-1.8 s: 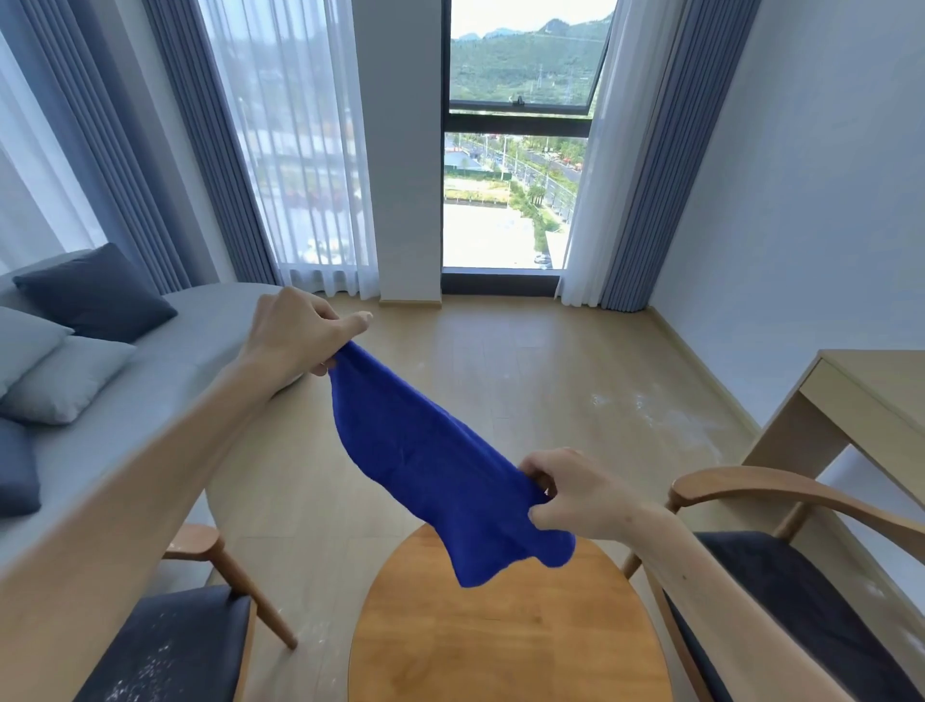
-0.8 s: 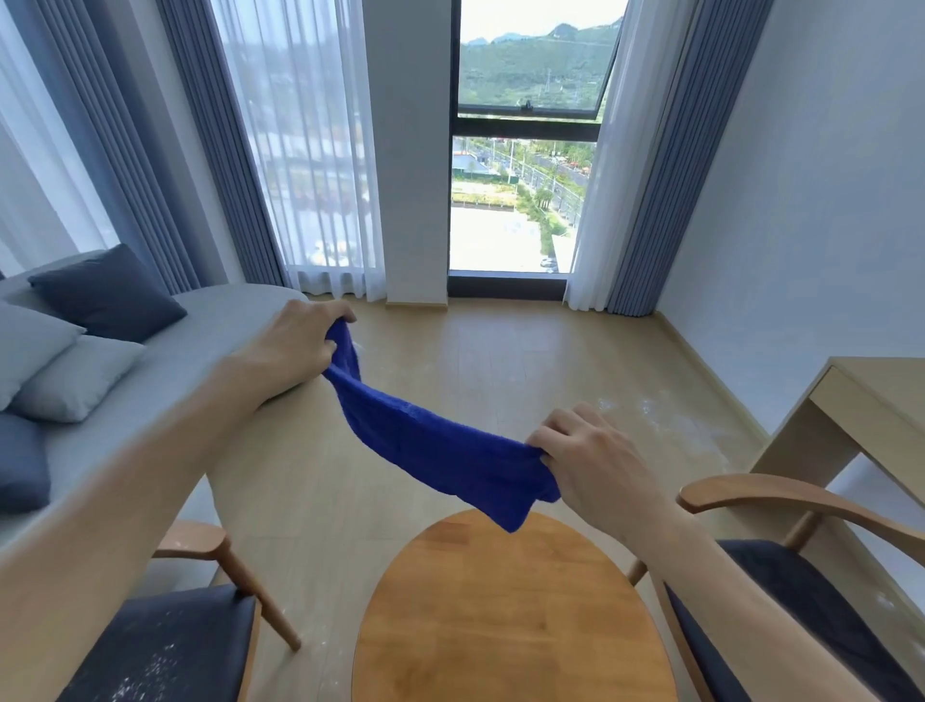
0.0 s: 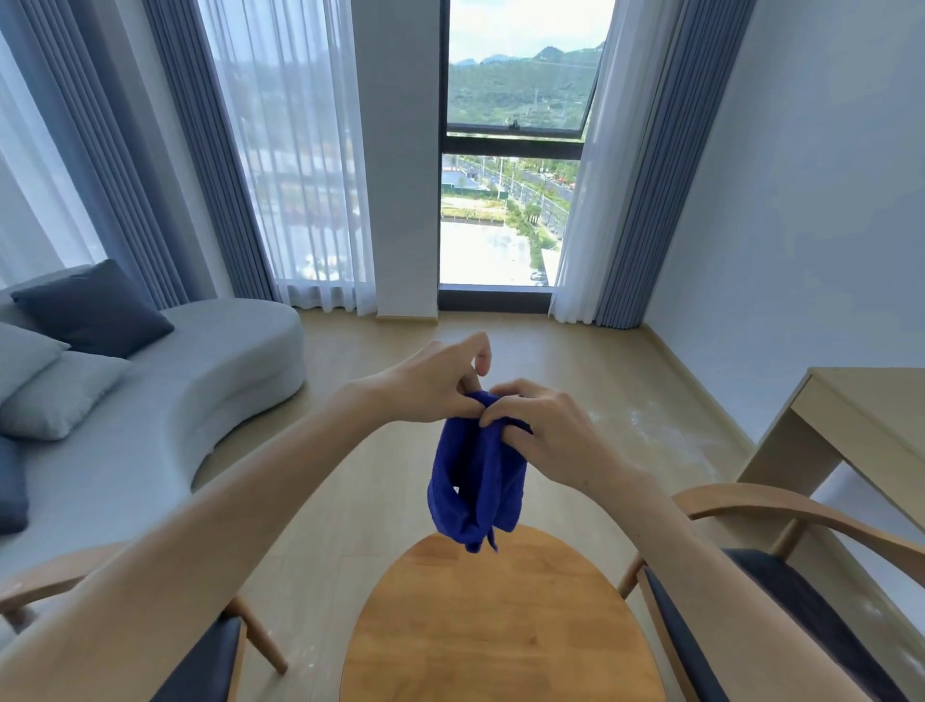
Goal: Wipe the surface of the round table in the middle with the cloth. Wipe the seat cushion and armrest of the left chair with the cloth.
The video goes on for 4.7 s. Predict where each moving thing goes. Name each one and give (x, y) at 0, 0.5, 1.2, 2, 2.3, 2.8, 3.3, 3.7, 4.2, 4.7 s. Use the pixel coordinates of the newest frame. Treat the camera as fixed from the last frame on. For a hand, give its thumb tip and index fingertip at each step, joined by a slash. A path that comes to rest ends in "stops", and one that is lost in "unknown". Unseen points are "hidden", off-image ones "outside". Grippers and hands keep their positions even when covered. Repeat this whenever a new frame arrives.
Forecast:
blue cloth: (477, 478) (517, 458) (484, 453) (466, 468) (475, 473) (454, 483) (304, 497) outside outside outside
left hand: (484, 404)/(483, 373) (486, 501)/(472, 477) (440, 406)/(442, 373) (450, 396)/(435, 410) (453, 399)/(464, 407) (462, 443)/(454, 405) (288, 413)/(271, 391) outside outside outside
right hand: (510, 422)/(481, 426) (538, 404)/(518, 403) (546, 407)/(535, 394) (488, 421)/(486, 420) (452, 447)/(470, 405) (468, 435)/(466, 383) (294, 531)/(316, 457) outside/(19, 668) outside outside

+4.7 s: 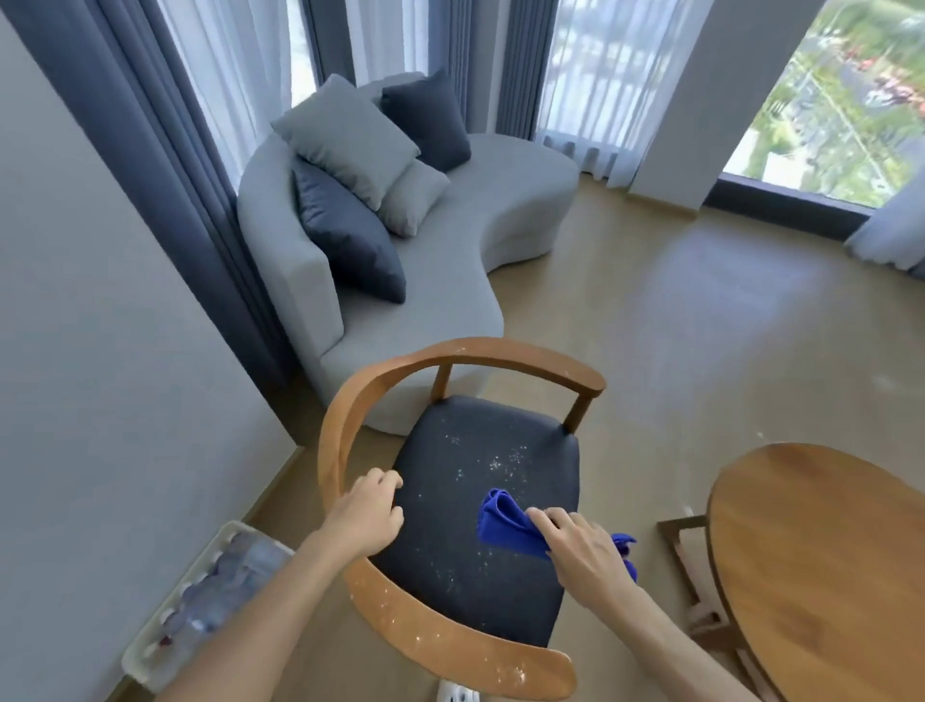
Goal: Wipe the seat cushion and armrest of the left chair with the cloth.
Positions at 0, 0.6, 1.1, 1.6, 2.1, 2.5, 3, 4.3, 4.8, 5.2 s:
blue cloth: (529, 534) (511, 486) (501, 477) (510, 429) (509, 434) (484, 509) (496, 393) (426, 539) (521, 416) (482, 588)
left hand: (405, 500)/(405, 473) (427, 449)/(426, 426) (433, 390)/(440, 360) (425, 364)/(431, 332) stops
right hand: (556, 541)/(526, 507) (537, 530)/(521, 493) (518, 514)/(513, 479) (516, 455)/(508, 432) (512, 453)/(499, 427) (488, 513)/(473, 506) (506, 405)/(495, 386) (400, 549)/(400, 538) (529, 423)/(518, 407) (474, 634)/(461, 604)

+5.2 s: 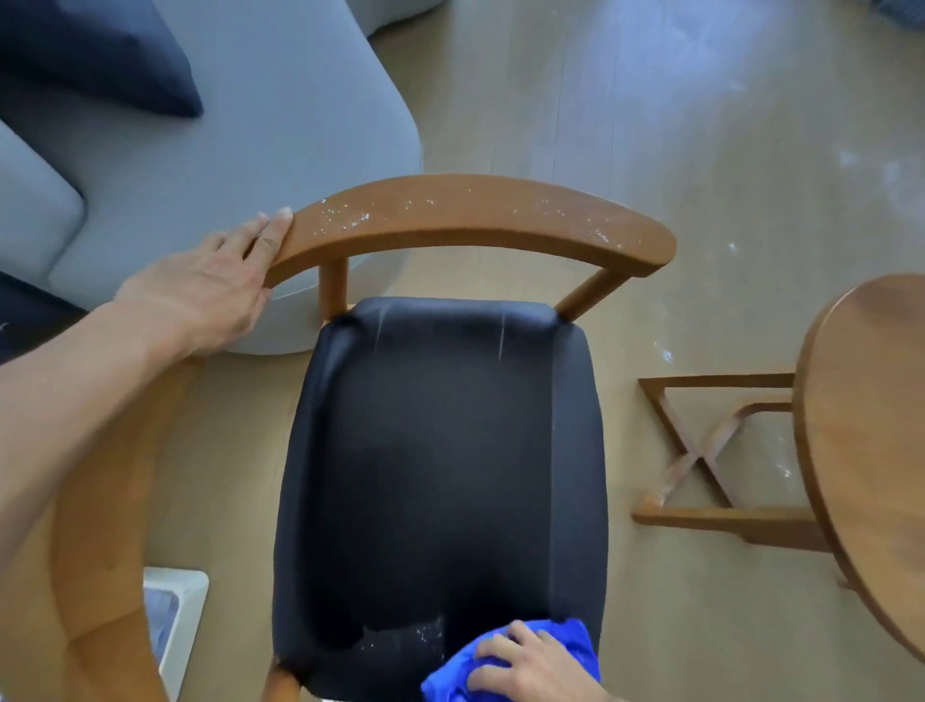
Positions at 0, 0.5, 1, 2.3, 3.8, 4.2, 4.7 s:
blue cloth: (506, 661) (555, 369) (566, 583) (338, 617) (377, 659) (598, 615) (552, 567)
left hand: (271, 280)/(277, 202) (267, 286)/(281, 206) (270, 282)/(279, 204) (176, 452)/(151, 364) (145, 457)/(141, 360) (153, 467)/(148, 363) (154, 475)/(146, 366)
right hand: outside (590, 385)/(556, 355) (611, 574)/(558, 555) (346, 655)/(297, 655) outside (630, 646)/(611, 657) (593, 604)/(553, 561)

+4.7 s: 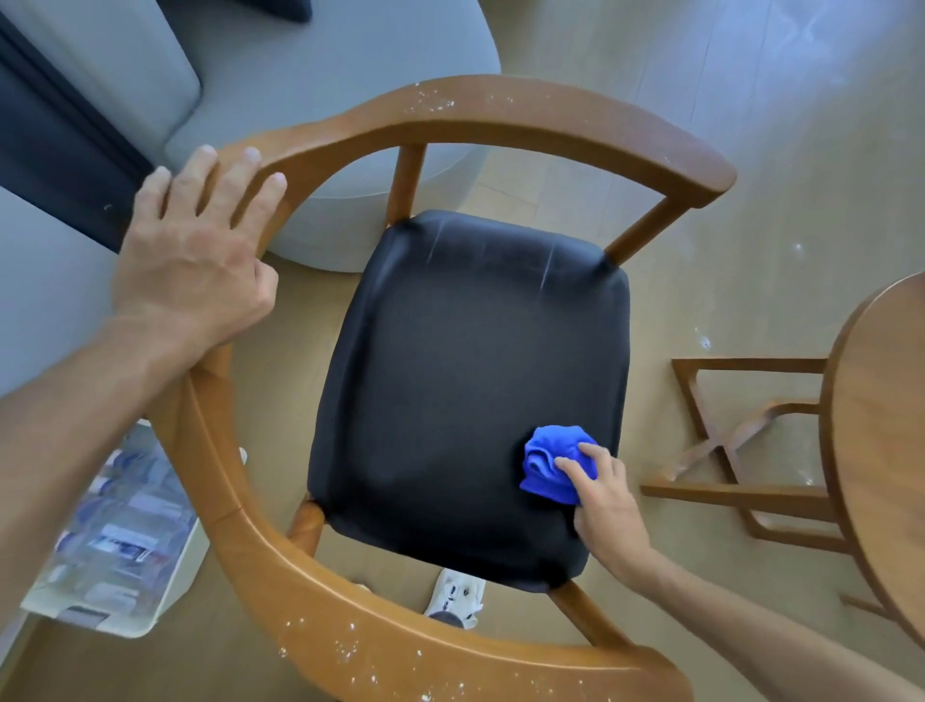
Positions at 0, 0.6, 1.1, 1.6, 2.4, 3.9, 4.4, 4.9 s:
blue cloth: (559, 465) (572, 450) (870, 307) hidden hidden hidden hidden hidden
left hand: (261, 258)/(267, 173) (268, 263)/(267, 202) (900, 21)/(800, 127) unknown
right hand: (592, 500)/(562, 461) (580, 449)/(585, 404) (865, 308)/outside unknown

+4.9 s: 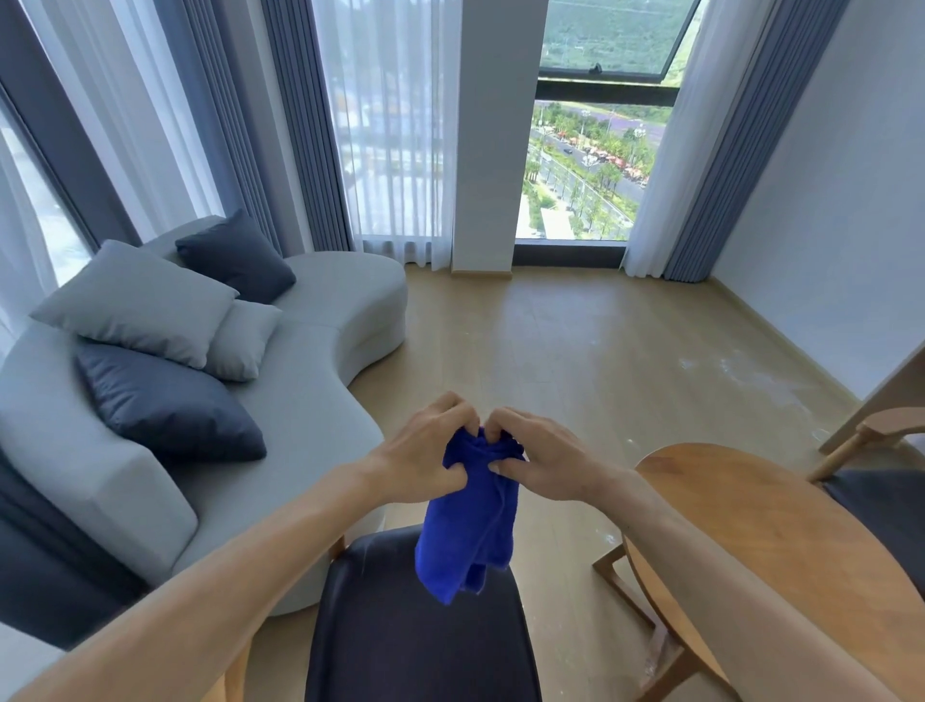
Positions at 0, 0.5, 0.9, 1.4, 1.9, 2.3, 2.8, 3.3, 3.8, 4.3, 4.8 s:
blue cloth: (470, 514) (479, 538) (445, 590) (448, 640) (444, 650) (440, 634) (461, 559) (419, 546) (363, 549) (498, 551) (347, 648)
left hand: (458, 464)/(473, 436) (460, 490)/(460, 467) (406, 575)/(404, 552) (289, 546)/(282, 533) (308, 532)/(305, 499) (309, 529)/(309, 493) (311, 527)/(309, 490) (311, 527)/(311, 490) (313, 527)/(310, 491) (308, 535)/(312, 496) (306, 543)/(312, 502)
right hand: (496, 460)/(491, 447) (468, 544)/(470, 477) (445, 590)/(440, 562) (463, 685)/(445, 647) outside/(436, 655) (456, 646)/(432, 620) (460, 556)/(474, 535) (429, 550)/(420, 530) (356, 572)/(352, 555) (498, 556)/(505, 538) (363, 638)/(351, 641)

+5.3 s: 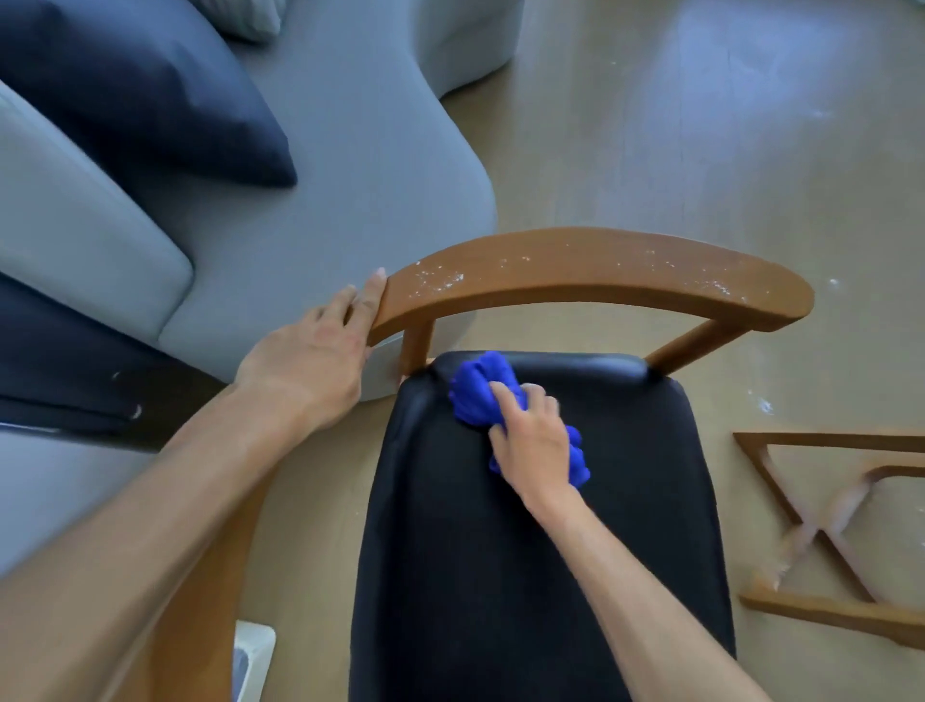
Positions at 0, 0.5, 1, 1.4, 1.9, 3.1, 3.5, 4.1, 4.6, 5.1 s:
blue cloth: (503, 408) (394, 589) (413, 410) (414, 652) (602, 396) (698, 421) (643, 642) outside (440, 579) outside
left hand: (371, 332)/(376, 257) (359, 343)/(372, 258) (358, 347)/(373, 260) (358, 338)/(371, 257) (371, 332)/(376, 255) (379, 331)/(381, 252) (385, 333)/(379, 250) (296, 435)/(281, 347) (268, 584)/(235, 486) (267, 584)/(236, 488)
right hand: (510, 423)/(502, 388) (396, 622)/(390, 606) (422, 415)/(410, 399) (416, 664)/(397, 658) (593, 403)/(607, 374) (690, 429)/(707, 399) outside/(639, 671) outside/(665, 697) (458, 598)/(424, 568) outside

